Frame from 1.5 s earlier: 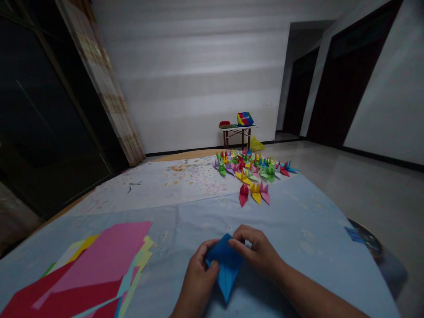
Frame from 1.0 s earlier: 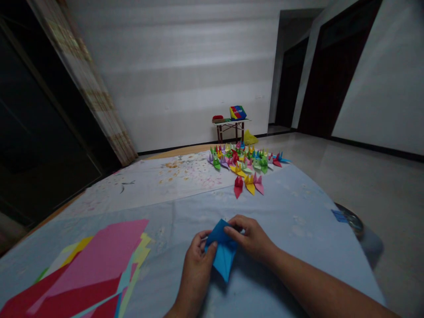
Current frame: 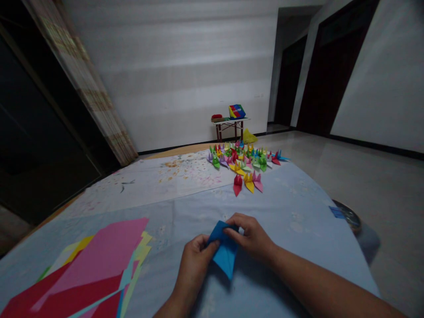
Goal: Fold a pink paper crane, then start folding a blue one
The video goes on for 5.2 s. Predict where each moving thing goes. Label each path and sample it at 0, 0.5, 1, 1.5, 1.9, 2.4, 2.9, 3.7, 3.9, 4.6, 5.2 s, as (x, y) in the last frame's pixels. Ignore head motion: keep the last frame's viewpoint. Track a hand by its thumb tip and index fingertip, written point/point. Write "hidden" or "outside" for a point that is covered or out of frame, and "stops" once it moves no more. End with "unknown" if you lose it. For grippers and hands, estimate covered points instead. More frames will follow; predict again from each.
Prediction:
blue folded origami paper: (225, 247) (224, 247) (217, 240) (218, 240) (211, 238) (216, 244) (216, 245) (221, 250) stops
left hand: (221, 241)/(220, 242) (220, 237)/(216, 227) (216, 233)/(216, 230) (216, 232)/(214, 224) (211, 230)/(208, 224) (217, 234)/(217, 229) (227, 245)/(221, 232) (231, 254)/(225, 232) (231, 255)/(224, 231) (233, 257)/(226, 231) (232, 252)/(227, 232)
right hand: (226, 231)/(225, 232) (225, 230)/(225, 232) (226, 228)/(223, 227) (226, 229)/(226, 232) (227, 229)/(221, 232) (224, 238)/(228, 234) (223, 238)/(228, 236) (225, 236)/(231, 235) (225, 235)/(230, 236) (226, 233)/(230, 233) (229, 223)/(228, 231)

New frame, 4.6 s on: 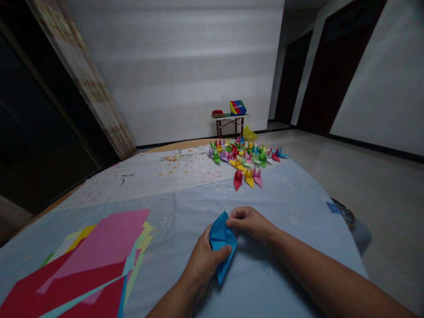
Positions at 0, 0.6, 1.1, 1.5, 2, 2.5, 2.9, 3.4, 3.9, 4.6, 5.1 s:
left hand: (233, 247)/(226, 223) (233, 241)/(228, 223) (232, 244)/(227, 225) (233, 244)/(227, 226) (234, 244)/(228, 225) (233, 245)/(227, 227) (232, 244)/(226, 226) (231, 243)/(225, 225) (229, 237)/(221, 223) stops
right hand: (227, 224)/(231, 224) (230, 214)/(228, 222) (228, 221)/(227, 221) (227, 220)/(229, 222) (228, 216)/(229, 221) (228, 217)/(230, 221) (227, 214)/(231, 221) (227, 213)/(230, 220) (224, 222)/(229, 227) (225, 220)/(229, 226) (224, 218)/(230, 224)

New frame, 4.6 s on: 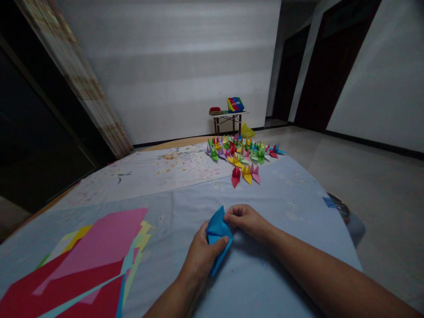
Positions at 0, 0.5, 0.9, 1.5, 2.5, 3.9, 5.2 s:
blue folded origami paper: (219, 236) (219, 235) (219, 235) (220, 236) (218, 234) (215, 227) (196, 219)
left hand: (230, 237)/(222, 219) (228, 236)/(222, 218) (229, 236)/(222, 219) (229, 238)/(223, 219) (227, 234)/(221, 219) (225, 235)/(217, 216) (201, 213)/(196, 212)
right hand: (223, 217)/(227, 222) (222, 215)/(228, 221) (222, 216)/(226, 221) (223, 215)/(226, 218) (223, 213)/(225, 218) (219, 220)/(225, 225) (204, 226)/(211, 229)

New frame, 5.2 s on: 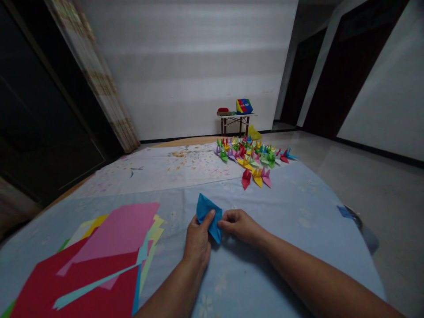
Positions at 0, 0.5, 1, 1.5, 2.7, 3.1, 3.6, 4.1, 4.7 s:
blue folded origami paper: (210, 217) (211, 217) (211, 216) (220, 224) (229, 218) (228, 213) (223, 220) (223, 223) (220, 224)
left hand: (215, 211)/(210, 210) (215, 211)/(211, 213) (215, 210)/(211, 213) (224, 215)/(222, 213) (220, 215)/(217, 208) (219, 213)/(220, 213) (217, 217)/(215, 214) (219, 217)/(217, 216) (217, 218)/(215, 219)
right hand: (217, 224)/(224, 228) (217, 228)/(225, 231) (218, 241)/(225, 241) (224, 212)/(228, 217) (232, 210)/(235, 215) (234, 206)/(237, 211) (231, 212)/(233, 214) (231, 214)/(233, 216) (229, 216)/(231, 218)

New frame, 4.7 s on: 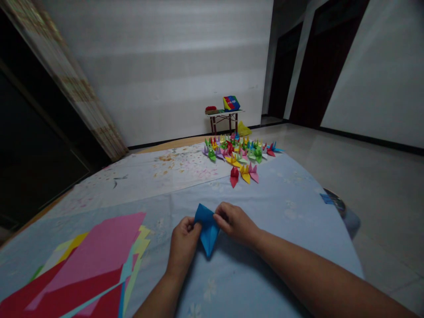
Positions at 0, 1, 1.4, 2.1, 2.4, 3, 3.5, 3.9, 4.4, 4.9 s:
blue folded origami paper: (207, 228) (208, 229) (206, 226) (211, 224) (210, 225) (213, 229) (214, 231) (214, 232) (218, 240) (221, 243)
left hand: (204, 222)/(202, 223) (205, 222)/(206, 222) (201, 218)/(201, 217) (206, 219)/(207, 219) (207, 218)/(206, 217) (212, 222)/(209, 218) (215, 225)/(210, 220) (216, 225)/(210, 219) (221, 232)/(213, 222) (225, 236)/(216, 223)

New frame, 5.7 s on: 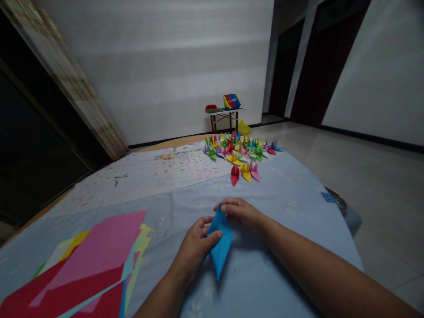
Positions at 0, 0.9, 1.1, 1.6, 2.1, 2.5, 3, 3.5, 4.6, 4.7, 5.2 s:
blue folded origami paper: (220, 240) (221, 242) (222, 242) (222, 243) (224, 245) (223, 244) (222, 239) (220, 228) (225, 233) stops
left hand: (224, 232)/(218, 221) (226, 234)/(222, 214) (226, 235)/(222, 215) (226, 235)/(222, 216) (228, 236)/(224, 218) (227, 234)/(216, 210) (225, 232)/(214, 211) (212, 220)/(215, 221) (217, 229)/(215, 225) (219, 234)/(222, 230) (224, 240)/(228, 235)
right hand: (220, 210)/(216, 211) (220, 207)/(226, 215) (220, 207)/(226, 216) (217, 210)/(221, 216) (219, 208)/(224, 216) (223, 194)/(222, 213) (216, 217)/(221, 222) (219, 209)/(220, 213) (218, 218)/(227, 222) (219, 218)/(227, 222) (220, 220)/(224, 213)

